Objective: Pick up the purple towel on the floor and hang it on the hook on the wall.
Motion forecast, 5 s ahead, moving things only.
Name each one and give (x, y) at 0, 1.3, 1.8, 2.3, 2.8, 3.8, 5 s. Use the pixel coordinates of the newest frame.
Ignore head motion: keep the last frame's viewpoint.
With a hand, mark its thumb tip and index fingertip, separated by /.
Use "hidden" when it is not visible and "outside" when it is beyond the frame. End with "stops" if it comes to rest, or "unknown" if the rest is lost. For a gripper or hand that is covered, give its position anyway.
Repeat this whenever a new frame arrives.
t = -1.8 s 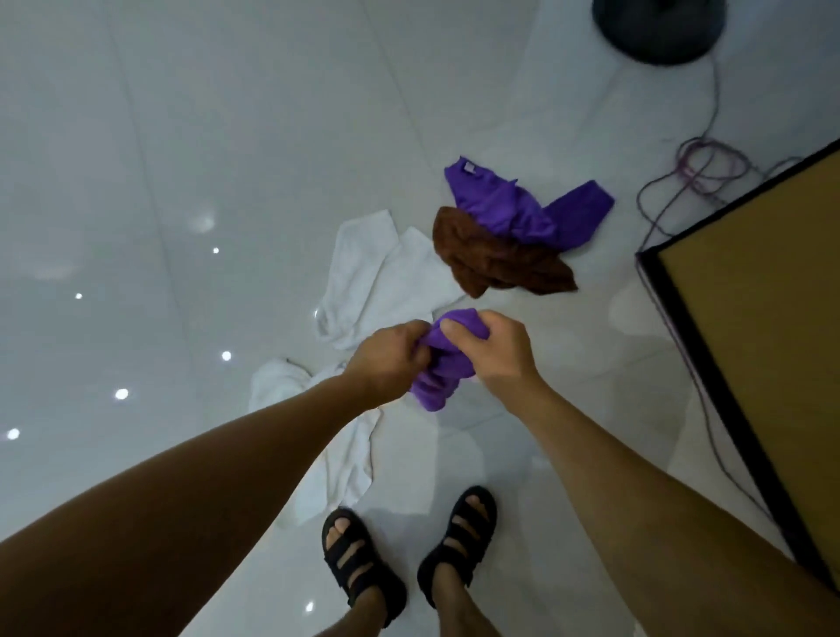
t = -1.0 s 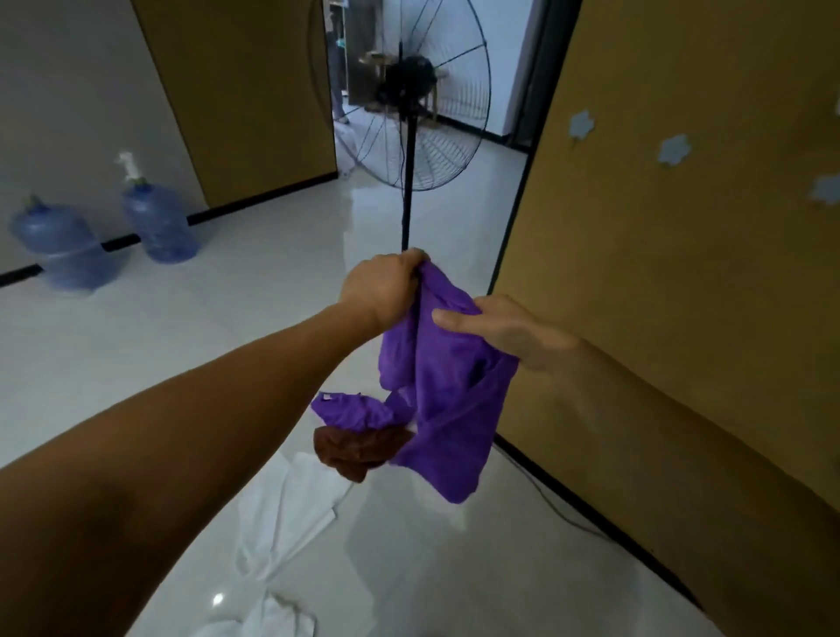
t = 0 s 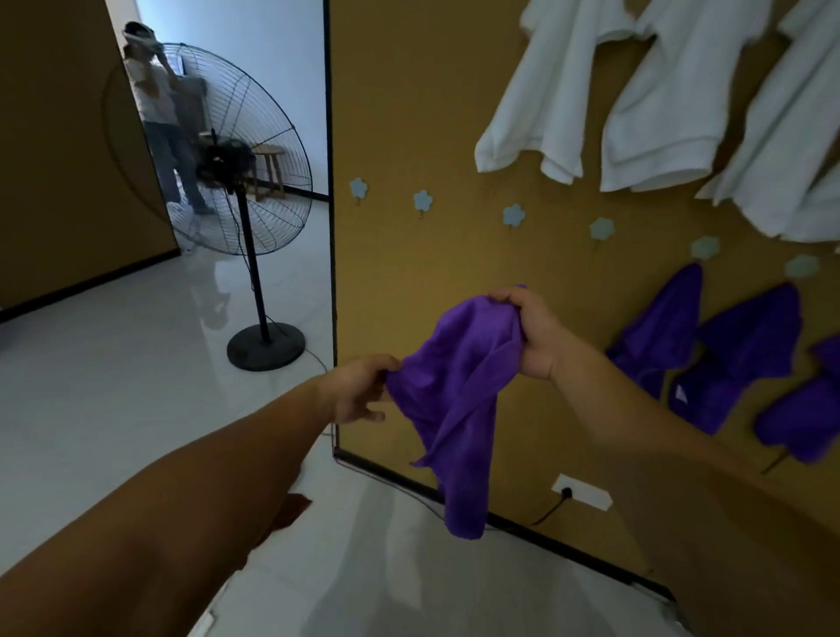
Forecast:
purple towel: (462, 387) (465, 393) (467, 384) (470, 369) (512, 369) (542, 385) (565, 321)
left hand: (401, 367)/(407, 377) (379, 291)/(377, 293) (373, 282)/(380, 279) (394, 286)/(394, 281) (441, 272)/(445, 273) (510, 294)/(529, 293) (587, 232)/(579, 241)
right hand: (483, 300)/(476, 313) (605, 332)/(612, 328) (619, 320)/(619, 311) (598, 337)/(607, 337) (662, 308)/(676, 316) (618, 315)/(617, 325) (624, 239)/(629, 248)

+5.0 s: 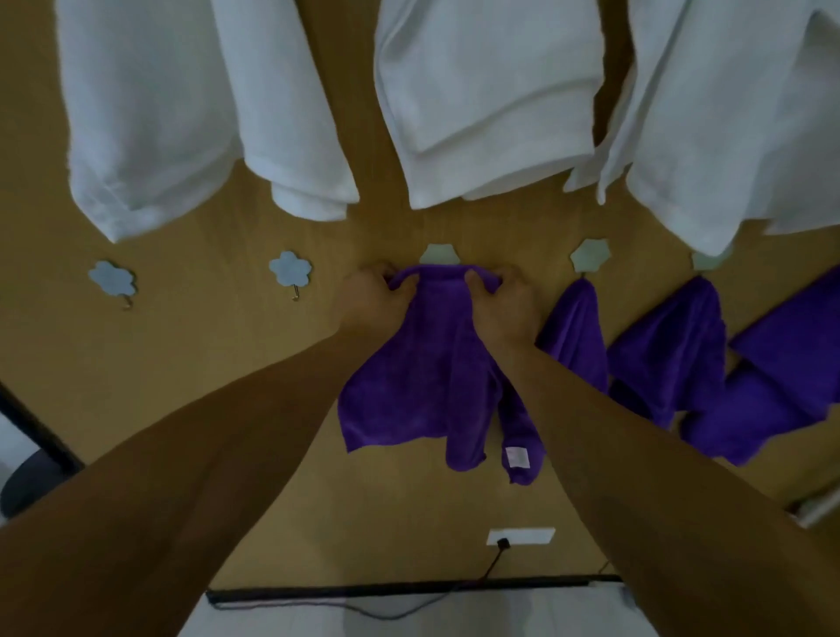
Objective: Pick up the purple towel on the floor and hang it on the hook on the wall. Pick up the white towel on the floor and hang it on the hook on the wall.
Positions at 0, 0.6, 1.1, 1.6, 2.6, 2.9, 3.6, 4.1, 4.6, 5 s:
purple towel: (436, 365) (437, 383) (440, 378) (440, 396) stops
left hand: (415, 272)/(406, 289) (421, 326)/(395, 326) (416, 391)/(415, 351) (368, 459)/(362, 458) outside outside outside outside outside outside
right hand: (472, 269)/(483, 276) (456, 327)/(470, 317) (445, 378)/(457, 351) (450, 457)/(473, 446) outside outside outside outside outside outside

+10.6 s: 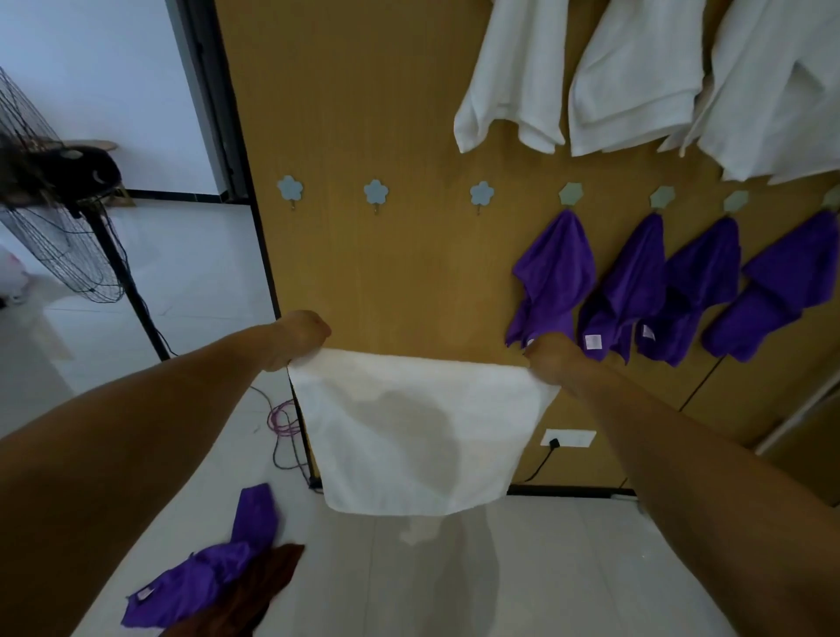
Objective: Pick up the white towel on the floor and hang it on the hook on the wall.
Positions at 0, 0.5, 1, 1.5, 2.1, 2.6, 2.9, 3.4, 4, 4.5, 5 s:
white towel: (417, 431) (420, 423) (389, 340) (374, 319) (386, 127) (389, 42) (395, 31) (400, 53) (384, 64) (400, 68) (390, 62)
left hand: (321, 335)/(331, 339) (342, 356)/(333, 354) (315, 237)/(308, 241) (337, 190)/(323, 202) outside outside outside outside outside outside outside/(354, 17)
right hand: (536, 356)/(533, 357) (479, 369)/(496, 363) (460, 255)/(470, 252) (381, 187)/(396, 185) outside outside outside outside outside outside outside/(410, 11)

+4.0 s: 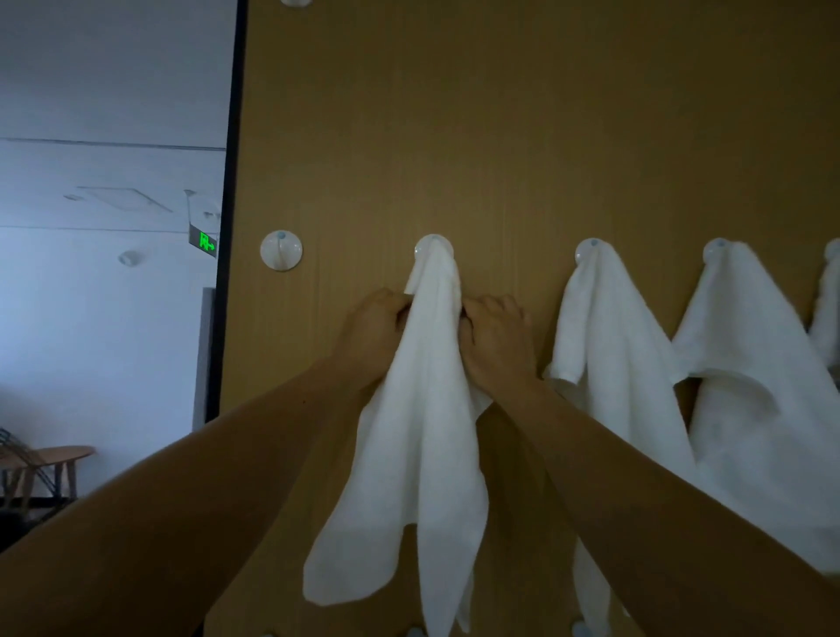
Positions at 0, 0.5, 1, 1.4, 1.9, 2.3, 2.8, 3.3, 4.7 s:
white towel: (420, 440) (438, 446) (430, 440) (428, 544) stops
left hand: (414, 312)/(420, 324) (413, 363)/(419, 371) (380, 398)/(396, 418) (329, 475)/(343, 517) unknown
right hand: (463, 312)/(458, 326) (453, 345)/(444, 359) (487, 380)/(470, 412) (496, 430)/(502, 401) outside unknown

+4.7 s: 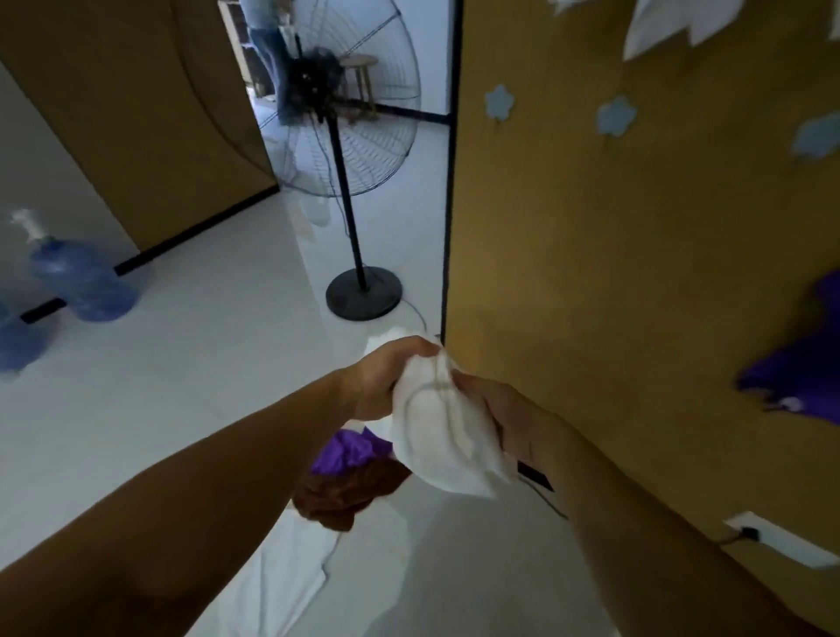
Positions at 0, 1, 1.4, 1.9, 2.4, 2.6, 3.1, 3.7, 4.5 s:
white towel: (440, 420) (489, 332) (459, 354) (465, 374) (446, 397) (451, 362) (462, 321) (462, 260) (429, 96)
left hand: (438, 352)/(449, 366) (433, 259)/(444, 261) (423, 244)/(424, 247) (383, 341)/(379, 345) (390, 276)/(405, 278) (397, 281)/(401, 273) (397, 196)/(421, 183) (437, 139)/(442, 133) outside
right hand: (450, 373)/(440, 389) (659, 316)/(655, 317) (653, 333)/(648, 343) (558, 453)/(573, 470) (604, 379)/(609, 380) (604, 359)/(610, 358) (652, 273)/(649, 294) (630, 203)/(657, 228) outside

